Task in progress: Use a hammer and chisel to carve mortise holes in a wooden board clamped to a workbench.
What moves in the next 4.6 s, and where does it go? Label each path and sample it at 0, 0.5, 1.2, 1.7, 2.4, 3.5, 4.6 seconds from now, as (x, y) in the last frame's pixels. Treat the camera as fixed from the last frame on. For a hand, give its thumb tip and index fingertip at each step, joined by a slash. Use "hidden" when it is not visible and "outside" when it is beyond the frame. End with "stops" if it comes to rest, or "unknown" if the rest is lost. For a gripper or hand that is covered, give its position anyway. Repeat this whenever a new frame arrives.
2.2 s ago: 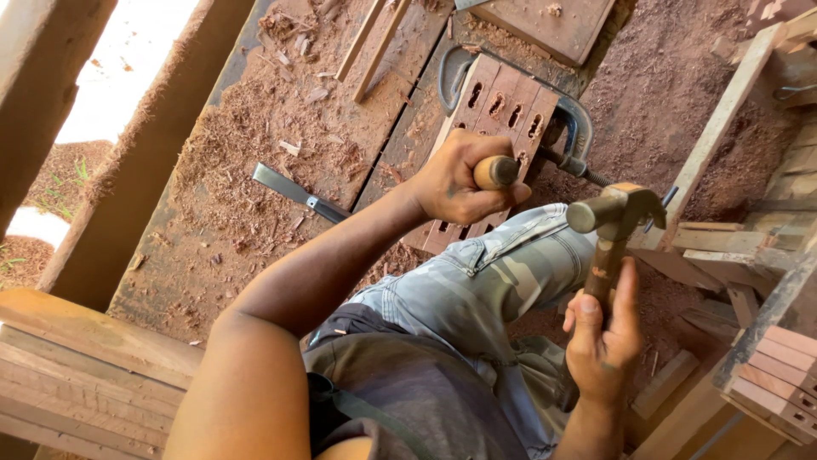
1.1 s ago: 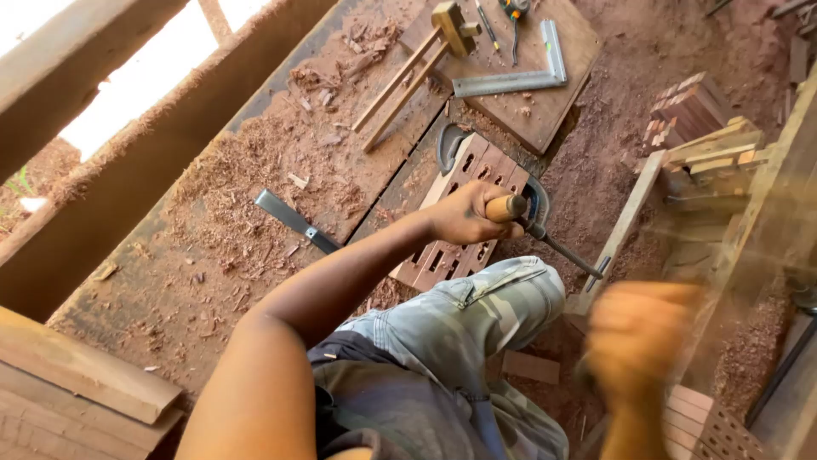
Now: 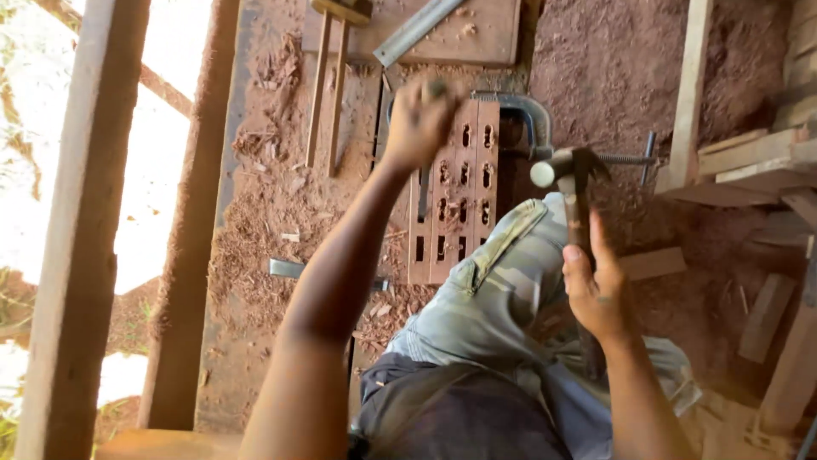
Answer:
narrow chisel with wooden handle: (428, 138) (429, 290) (374, 159) (438, 200) (437, 192) (415, 193) (435, 198)
left hand: (457, 104)/(445, 118) (462, 311)/(445, 308) (410, 149)/(403, 145) (462, 212)/(459, 207) (461, 202)/(447, 203) (429, 202)/(430, 205) (457, 212)/(451, 204)

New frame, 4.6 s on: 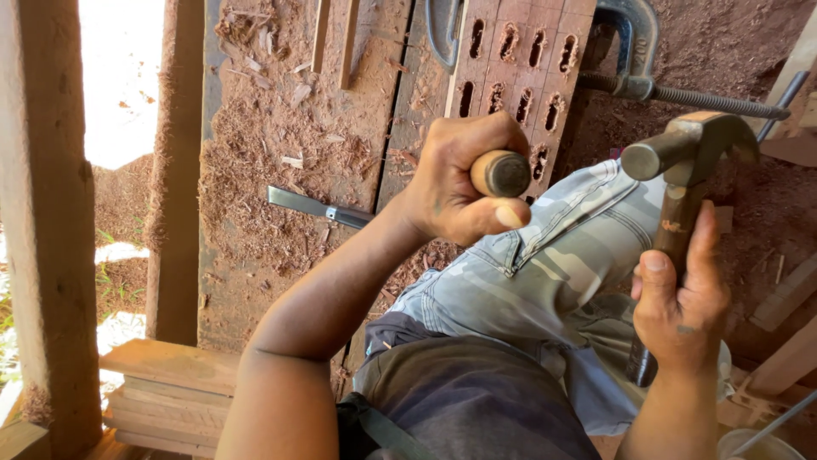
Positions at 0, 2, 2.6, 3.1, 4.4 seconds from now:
claw hammer with wooden handle: (674, 230) outside outside hidden (665, 232)
narrow chisel with wooden handle: (489, 175) (463, 178) (465, 169) (477, 175) (491, 162)
left hand: (526, 217)/(510, 180) (514, 190)/(483, 193) (516, 183)/(485, 188) (519, 178)/(498, 185) (553, 167)/(517, 174)
right hand: (654, 256)/(698, 203) outside (770, 266)/(788, 245) unknown

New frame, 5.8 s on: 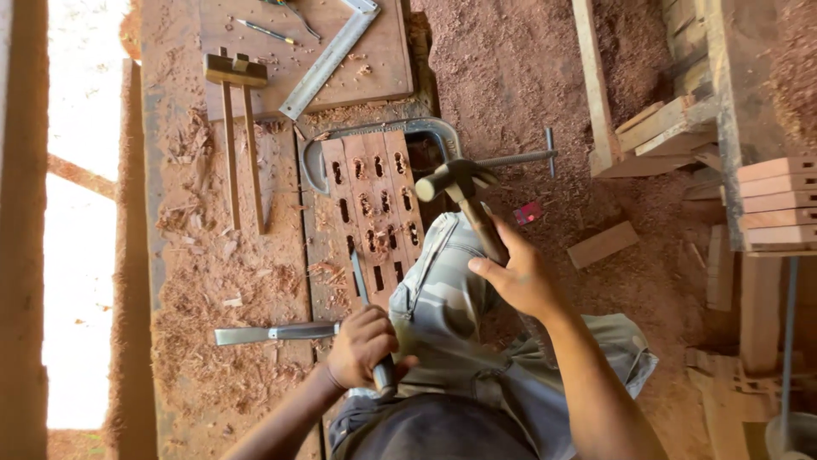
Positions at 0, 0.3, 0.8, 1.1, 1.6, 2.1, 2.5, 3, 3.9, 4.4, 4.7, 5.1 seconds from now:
claw hammer with wooden handle: (488, 239) (502, 243) (514, 239) (518, 235) (521, 235) (491, 215) (325, 273) (381, 270) (462, 235) (481, 249) (486, 246) (491, 240)
narrow chisel with wooden handle: (370, 322) (359, 323) (260, 237) (263, 259) (259, 254) (275, 256) hidden hidden (344, 258) (278, 253) (291, 222) (317, 237)
left hand: (417, 356)/(392, 353) (406, 346)/(379, 341) (265, 213)/(275, 225) (273, 252)/(279, 259) (269, 259)/(278, 261) (304, 251)/(289, 262) (311, 251)/(301, 254) (359, 242)/(360, 226) (382, 245)/(364, 249) (309, 244)/(291, 247) (318, 202)/(297, 196) (325, 246)/(339, 232)
right hand: (477, 266)/(479, 215) (490, 260)/(477, 226) (495, 260)/(497, 221) (507, 260)/(499, 217) (510, 259)/(503, 220) (481, 244)/(481, 176) (367, 288)/(313, 244) (417, 289)/(377, 240) (449, 258)/(459, 210) (466, 270)/(471, 214) (476, 270)/(482, 215) (477, 265)/(488, 209)

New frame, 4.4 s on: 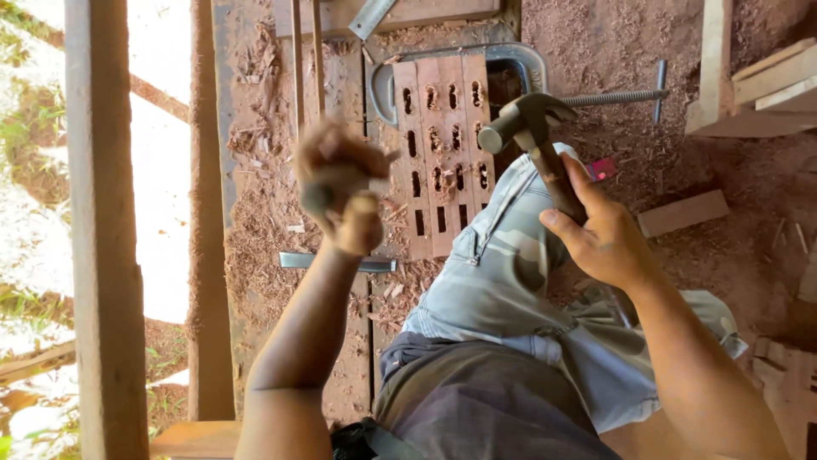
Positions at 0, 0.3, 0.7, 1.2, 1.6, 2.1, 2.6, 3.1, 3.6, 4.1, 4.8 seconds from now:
claw hammer with wooden handle: (566, 195) (573, 192) (580, 186) (579, 186) (579, 183) (583, 179) (589, 173) (597, 175) (604, 183) (607, 184) (616, 189)
narrow chisel with wooden handle: (345, 181) (361, 148) (387, 168) (386, 145) (395, 90) (405, 140) (415, 185) (424, 225) (428, 215) (399, 204) (425, 202)
left hand: (377, 175)/(358, 176) (391, 127)/(370, 119) (396, 178)/(409, 163) (395, 157)/(407, 149) (395, 61)/(414, 85) unknown
right hand: (545, 218)/(560, 153) (556, 218)/(574, 155) (558, 214)/(583, 148) (557, 215)/(577, 148) (560, 210)/(576, 146) (565, 211)/(580, 148) (570, 207)/(587, 144) (579, 205)/(595, 145) (585, 212)/(599, 155) (587, 213)/(601, 160) (594, 219)/(605, 173)

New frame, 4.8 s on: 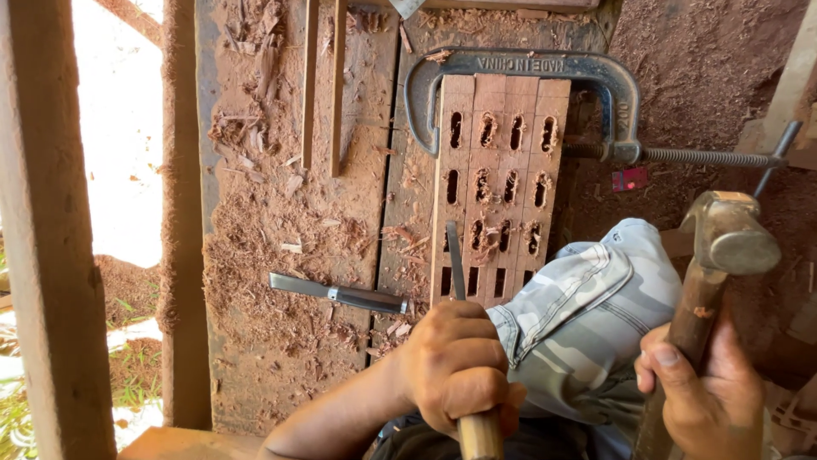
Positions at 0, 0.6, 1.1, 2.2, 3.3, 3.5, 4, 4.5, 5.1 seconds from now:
claw hammer with wooden handle: (697, 317) (706, 318) (707, 317) outside (506, 353) outside (557, 333) (653, 313) (634, 338)
narrow chisel with wooden handle: (467, 348) (459, 340) (450, 336) (413, 253) (427, 260) (429, 261) (432, 283) (437, 369) (340, 281)
left hand: (526, 394)/(494, 391) (514, 386)/(487, 392) (503, 391)/(473, 393) (463, 257)/(436, 265) (474, 308)/(456, 315) (465, 257)/(450, 257) (477, 305)/(455, 296) (491, 378)/(469, 376) (344, 256)/(338, 267)
right hand: (661, 350)/(683, 283) (670, 353)/(698, 282) (674, 350)/(690, 289) (697, 446)/outside (518, 379)/(526, 350) outside (537, 375)/(566, 335) (626, 328)/(685, 284) (598, 343)/(660, 313)

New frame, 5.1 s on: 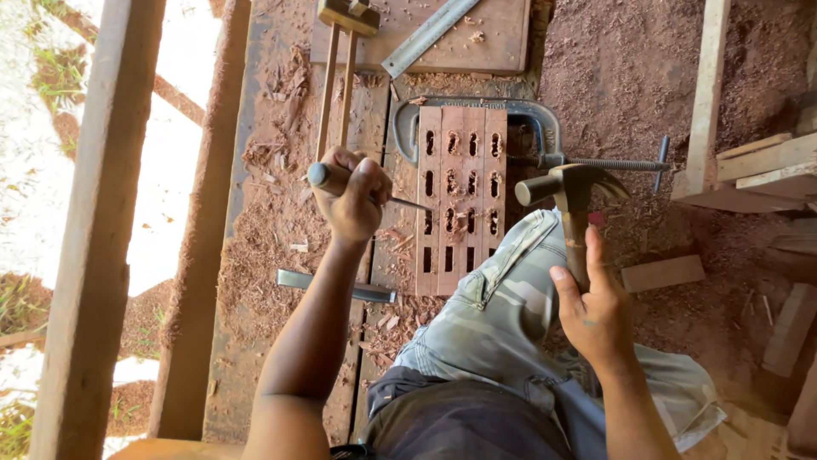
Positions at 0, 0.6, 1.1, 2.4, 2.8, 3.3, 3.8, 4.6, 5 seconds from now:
claw hammer with wooden handle: (577, 256) (588, 227) (441, 202) (753, 236) (555, 233) (575, 230) stops
narrow chisel with wooden handle: (360, 189) (371, 203) (388, 191) (423, 179) (419, 185) (424, 263) (415, 123) (329, 223) (348, 234)
left hand: (366, 163)/(360, 182) (386, 187)/(377, 199) (412, 190)/(407, 186) (458, 169)/(440, 176) (460, 196)/(449, 191) (449, 263)/(438, 270) (428, 44)/(425, 62) (364, 240)/(379, 229) (365, 294)/(367, 271)
right hand: (554, 269)/(587, 227) (565, 249)/(604, 200) (463, 240)/(437, 182) (761, 227)/(739, 218) (544, 260)/(563, 209) (557, 248)/(590, 202) (557, 250)/(591, 208) (561, 259)/(594, 214) (561, 258)/(594, 210)

